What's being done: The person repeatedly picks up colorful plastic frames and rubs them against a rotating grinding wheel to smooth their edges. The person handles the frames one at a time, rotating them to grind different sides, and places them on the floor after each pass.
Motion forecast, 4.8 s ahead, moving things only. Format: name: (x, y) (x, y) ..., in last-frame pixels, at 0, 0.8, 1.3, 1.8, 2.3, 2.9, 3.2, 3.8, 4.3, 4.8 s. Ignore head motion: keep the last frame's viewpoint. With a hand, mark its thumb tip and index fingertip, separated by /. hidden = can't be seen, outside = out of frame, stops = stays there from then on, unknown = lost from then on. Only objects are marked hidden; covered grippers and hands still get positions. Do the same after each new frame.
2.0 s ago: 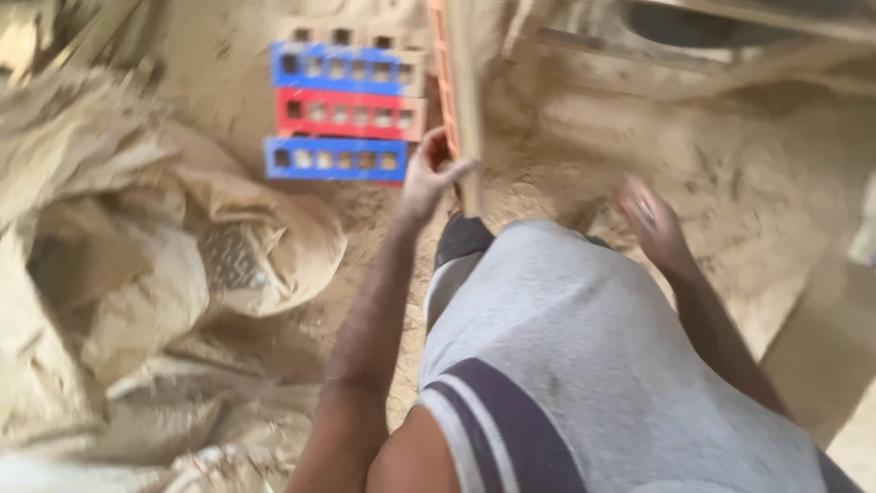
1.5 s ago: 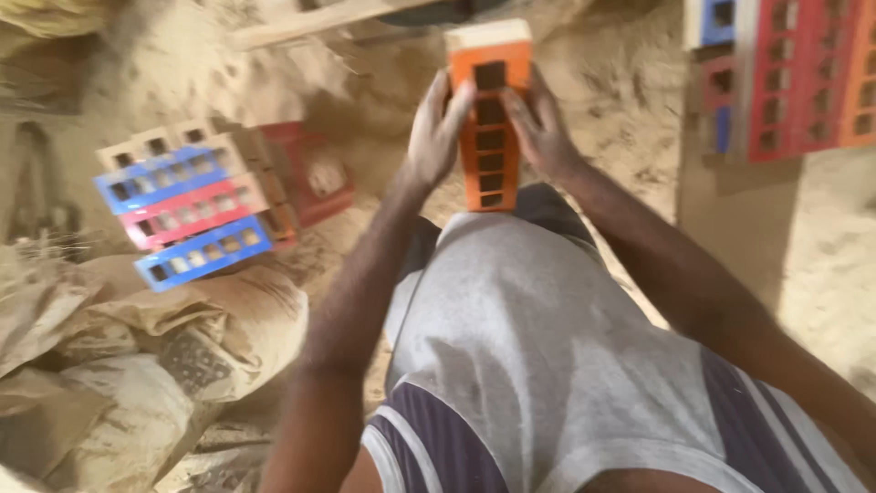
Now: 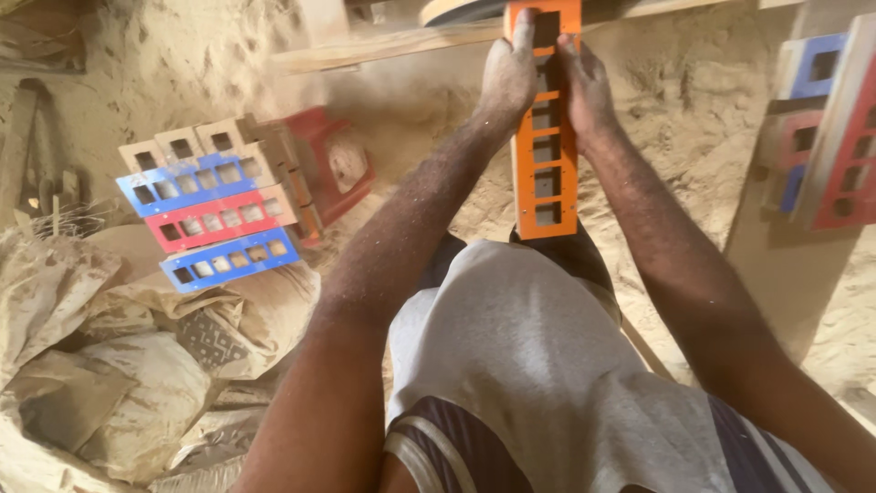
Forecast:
orange frame with six square holes: (546, 126) (508, 72) (426, 57) (511, 41) (621, 17) (607, 157) (519, 144) (504, 135) (569, 125) (578, 113)
left hand: outside/(532, 42) (392, 97)/(416, 97) (310, 34)/(346, 57) (395, 18)/(424, 51) outside/(514, 32) (613, 102)/(589, 69) (494, 20)/(526, 32) (476, 1)/(507, 53) outside/(570, 35) (511, 99)/(458, 46)
right hand: (558, 22)/(537, 12) (643, 53)/(603, 43) (532, 2)/(496, 22) outside/(589, 7) outside (630, 135)/(615, 100) (536, 49)/(513, 51) (503, 33)/(483, 29) (593, 26)/(569, 17) (698, 103)/(679, 71)

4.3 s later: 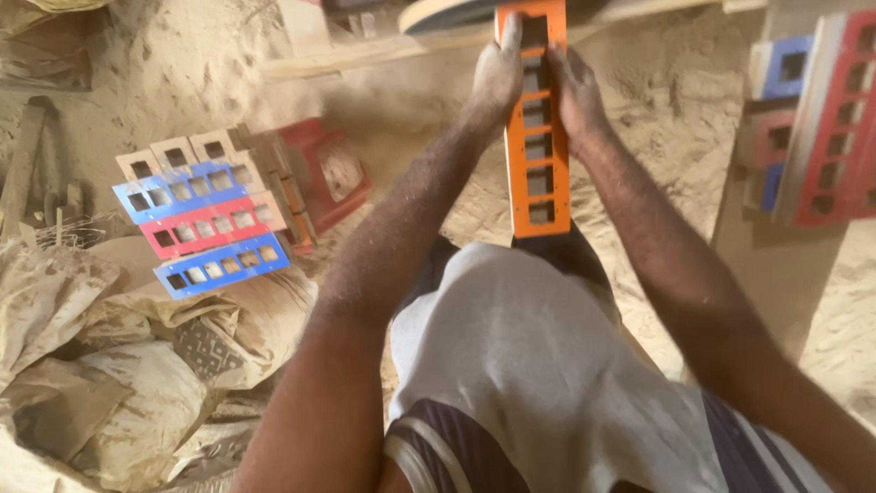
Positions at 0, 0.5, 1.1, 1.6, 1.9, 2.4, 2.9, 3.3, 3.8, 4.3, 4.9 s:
orange frame with six square holes: (537, 126) (542, 113) (374, 71) (424, 61) (475, 50) (601, 26) (615, 106) (384, 70) (414, 65) (533, 42) (682, 87)
left hand: (520, 6)/(537, 41) (477, 101)/(423, 52) (258, 53)/(304, 64) (316, 35)/(361, 77) (364, 33)/(392, 60) outside/(508, 46) (487, 97)/(503, 79) (263, 43)/(304, 67) (305, 45)/(340, 72) (420, 30)/(445, 65) (551, 130)/(553, 94)
right hand: (548, 30)/(531, 23) (654, 102)/(638, 72) (474, 21)/(439, 31) (512, 14)/(488, 30) (577, 5)/(549, 13) outside (766, 83)/(722, 51) (481, 37)/(434, 27) (498, 17)/(469, 31) outside outside/(766, 52)

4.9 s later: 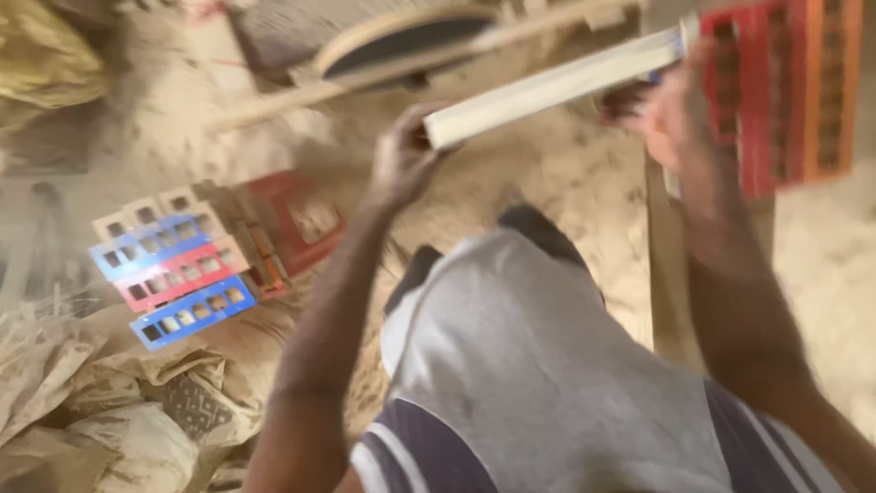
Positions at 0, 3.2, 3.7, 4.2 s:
left hand: (459, 140)/(453, 108) (385, 249)/(373, 236) (330, 275)/(309, 268) (250, 286)/(207, 275)

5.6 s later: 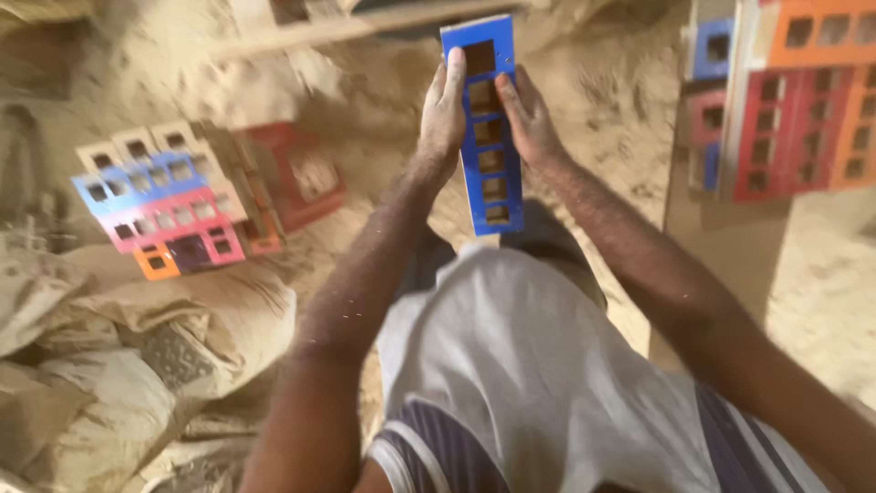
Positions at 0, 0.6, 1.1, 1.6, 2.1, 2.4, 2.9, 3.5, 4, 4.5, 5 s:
blue frame with six square holes: (487, 137) (417, 127) (433, 114) (505, 112) (468, 85) (359, 40) (368, 40) (470, 19) (517, 5) (546, 76) (291, 51)
left hand: (452, 49)/(467, 45) outside/(422, 35) outside/(442, 50) outside/(499, 15) (379, 98)/(384, 77) (245, 27)/(289, 47) (261, 21)/(306, 56) outside/(402, 40) outside (418, 74)/(429, 51) (175, 29)/(220, 59)
right hand: (491, 74)/(475, 59) (384, 3)/(381, 15) (409, 7)/(402, 15) (515, 18)/(497, 27) (584, 56)/(558, 42) outside/(423, 1) outside outside outside (676, 50)/(640, 29) outside/(352, 19)

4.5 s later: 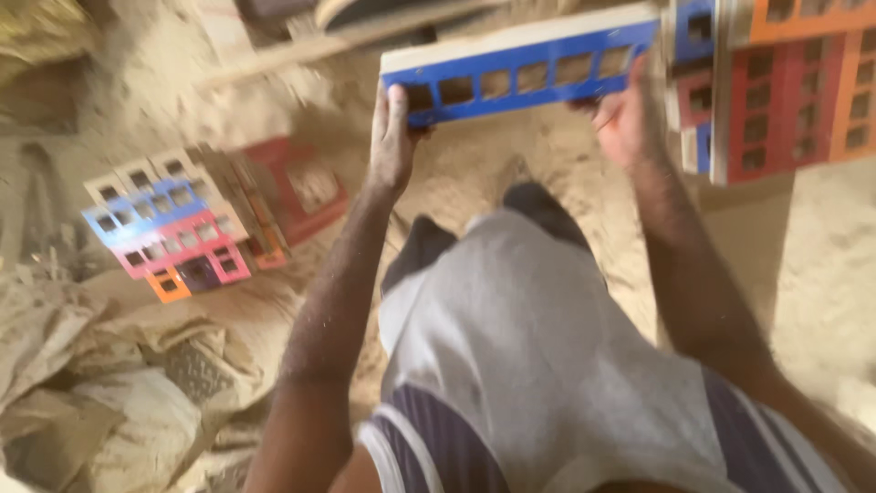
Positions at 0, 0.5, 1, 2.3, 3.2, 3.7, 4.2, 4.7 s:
blue frame with six square holes: (517, 77) (271, 74) (356, 55) (465, 139) (426, 127) (495, 118) (417, 84) (294, 68)
left hand: (392, 86)/(402, 61) (160, 64)/(205, 87) (251, 53)/(300, 82) (444, 63)/(464, 62) (377, 16)/(420, 43) (472, 16)/(479, 20) (319, 100)/(341, 104) (182, 60)/(229, 76)
right hand: (645, 38)/(610, 20) (339, 19)/(323, 39) (429, 1)/(418, 29) (469, 81)/(464, 74) (398, 32)/(396, 38) (511, 30)/(509, 26) (528, 45)/(504, 41) (373, 6)/(354, 26)

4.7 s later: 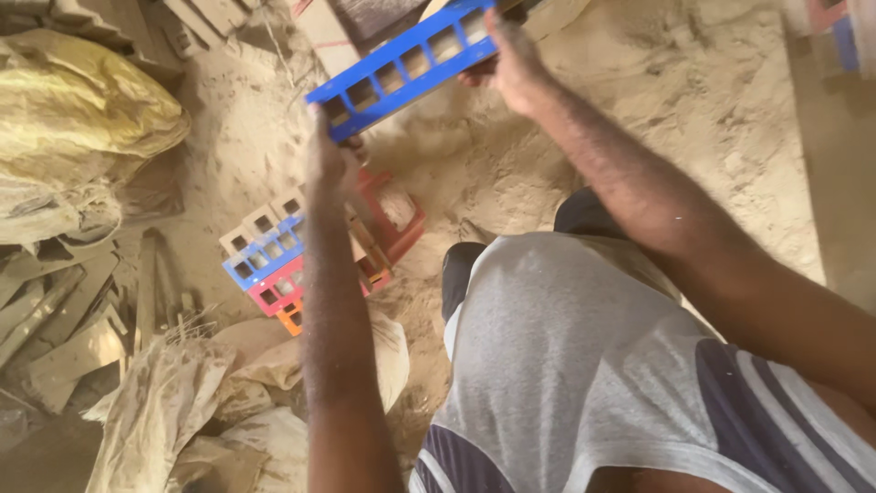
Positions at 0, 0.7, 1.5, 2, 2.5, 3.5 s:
blue frame with six square holes: (402, 70) (499, 16) outside (447, 48) (424, 55) outside
left hand: (306, 91)/(341, 98) (398, 41)/(440, 64) (556, 27)/(549, 3) (375, 83)/(360, 75) (330, 80)/(362, 95) outside
right hand: outside/(453, 13) outside outside outside outside/(479, 5) outside

